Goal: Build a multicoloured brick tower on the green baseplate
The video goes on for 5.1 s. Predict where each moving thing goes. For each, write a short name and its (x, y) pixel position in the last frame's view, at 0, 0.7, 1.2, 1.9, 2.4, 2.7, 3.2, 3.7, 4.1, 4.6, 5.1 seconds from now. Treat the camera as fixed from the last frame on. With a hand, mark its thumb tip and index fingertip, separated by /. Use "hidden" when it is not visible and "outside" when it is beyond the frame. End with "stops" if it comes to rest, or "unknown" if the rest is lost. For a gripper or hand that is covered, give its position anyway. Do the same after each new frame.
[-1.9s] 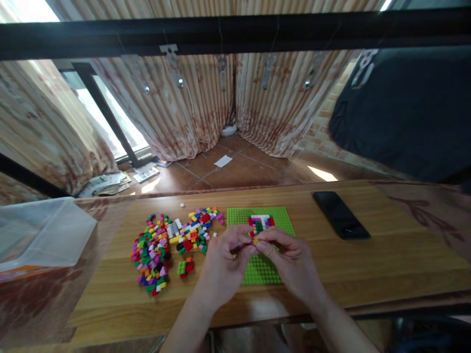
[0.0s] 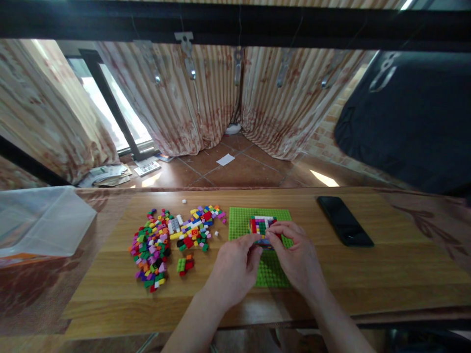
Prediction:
left hand: (260, 250)/(269, 240) (255, 248)/(261, 239) (253, 248)/(260, 240) (252, 248)/(257, 232) (251, 242)/(258, 224) (254, 242)/(262, 222) (244, 240)/(250, 229) (248, 244)/(258, 243) (247, 244)/(256, 244) (246, 244)/(255, 245) (246, 244)/(255, 239)
right hand: (269, 233)/(266, 235) (267, 232)/(265, 235) (261, 232)/(264, 230) (266, 231)/(266, 232) (258, 241)/(256, 234) (264, 237)/(260, 233) (264, 238)/(258, 238) (264, 241)/(250, 238) (272, 238)/(260, 234) (274, 242)/(258, 241) (280, 244)/(259, 240)

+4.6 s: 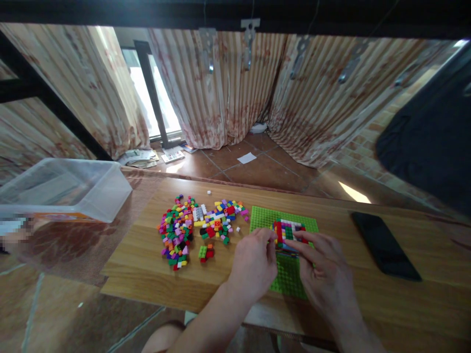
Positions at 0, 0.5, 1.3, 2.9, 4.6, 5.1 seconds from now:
left hand: (270, 244)/(279, 247) (270, 244)/(280, 241) (280, 264)/(288, 228) (298, 302)/(302, 297) unknown
right hand: (303, 249)/(285, 244) (309, 252)/(285, 243) (314, 225)/(296, 217) (382, 228)/(367, 222) (201, 261)/(195, 251) (202, 256)/(198, 246)

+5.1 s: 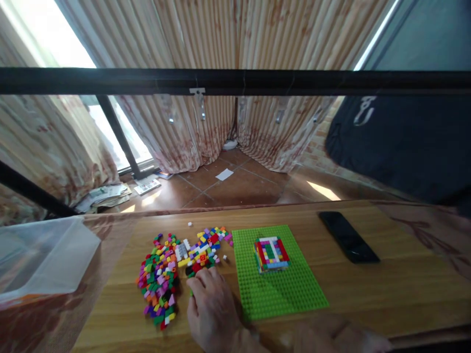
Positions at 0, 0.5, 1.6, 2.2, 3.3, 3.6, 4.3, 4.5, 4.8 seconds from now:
right hand: (193, 301)/(186, 291) (222, 266)/(218, 247) (280, 249)/(275, 232) (281, 241)/(275, 233) (279, 246)/(270, 242) (283, 239)/(277, 231) (274, 238)/(269, 236) (274, 238)/(269, 238) (283, 234)/(275, 234)

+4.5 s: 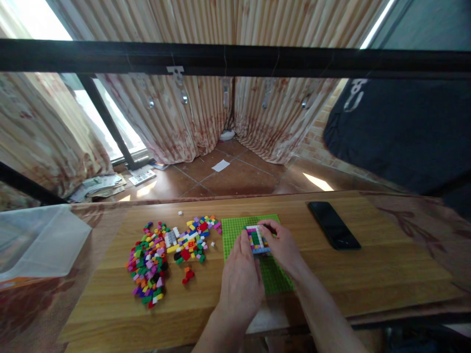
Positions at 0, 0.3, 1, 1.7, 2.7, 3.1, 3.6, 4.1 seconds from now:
orange brick: hidden hidden (183, 250) (179, 251) (193, 247) (236, 242) (267, 241) (264, 240)
left hand: (252, 261)/(247, 233) (251, 257)/(247, 230) (131, 236)/(128, 229) (123, 244)/(122, 235) (159, 240)/(161, 227) (200, 239)/(200, 230) (247, 251)/(249, 249) (246, 254)/(251, 250)
right hand: (260, 226)/(256, 227) (268, 223)/(262, 222) (200, 283)/(190, 284) (194, 254)/(189, 246) (203, 247)/(196, 244) (238, 247)/(235, 236) (271, 243)/(264, 238) (268, 244)/(259, 236)

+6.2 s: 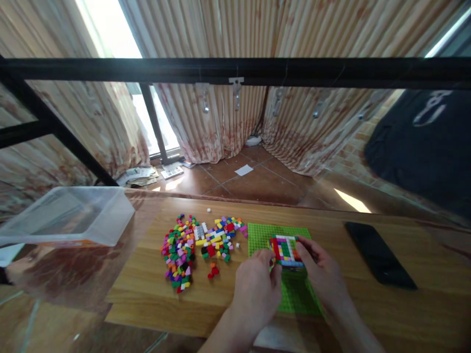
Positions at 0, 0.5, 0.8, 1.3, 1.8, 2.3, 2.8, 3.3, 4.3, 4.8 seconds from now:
small white brick: (238, 245) (238, 245) (235, 244) (260, 245) (292, 246) (303, 255) (296, 254) (297, 256) hidden hidden
left hand: (275, 268)/(280, 264) (212, 224)/(214, 222) (217, 227)/(217, 225) (224, 231)/(226, 228) (253, 242)/(253, 239) (283, 257)/(285, 257) (283, 258)/(286, 259) stops
right hand: (298, 243)/(295, 237) (243, 262)/(233, 257) (237, 247)/(230, 241) (237, 248)/(227, 242) (295, 249)/(292, 241) (306, 256)/(301, 250) (299, 258)/(293, 253) (301, 256)/(299, 248) (297, 254)/(296, 247) (312, 249)/(311, 243)

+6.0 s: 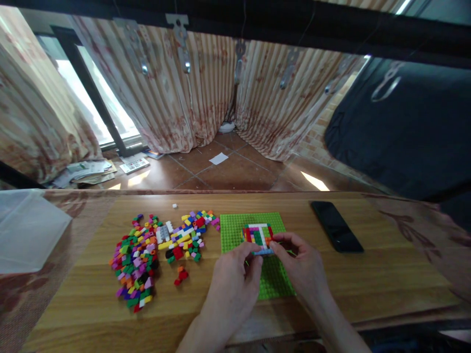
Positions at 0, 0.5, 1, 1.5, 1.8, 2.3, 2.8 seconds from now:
tiny pale brick: hidden hidden hidden hidden hidden (193, 245) (205, 252)
left hand: (260, 259)/(267, 254) (257, 254)/(265, 252) (155, 225)/(160, 222) (148, 231)/(156, 227) (153, 232)/(160, 227) (181, 234)/(179, 229) (205, 245)/(210, 249)
right hand: (270, 242)/(272, 240) (292, 235)/(290, 234) (211, 269)/(203, 267) (198, 245)/(195, 241) (196, 248)/(194, 248) (194, 248)/(193, 248) (207, 254)/(202, 256)

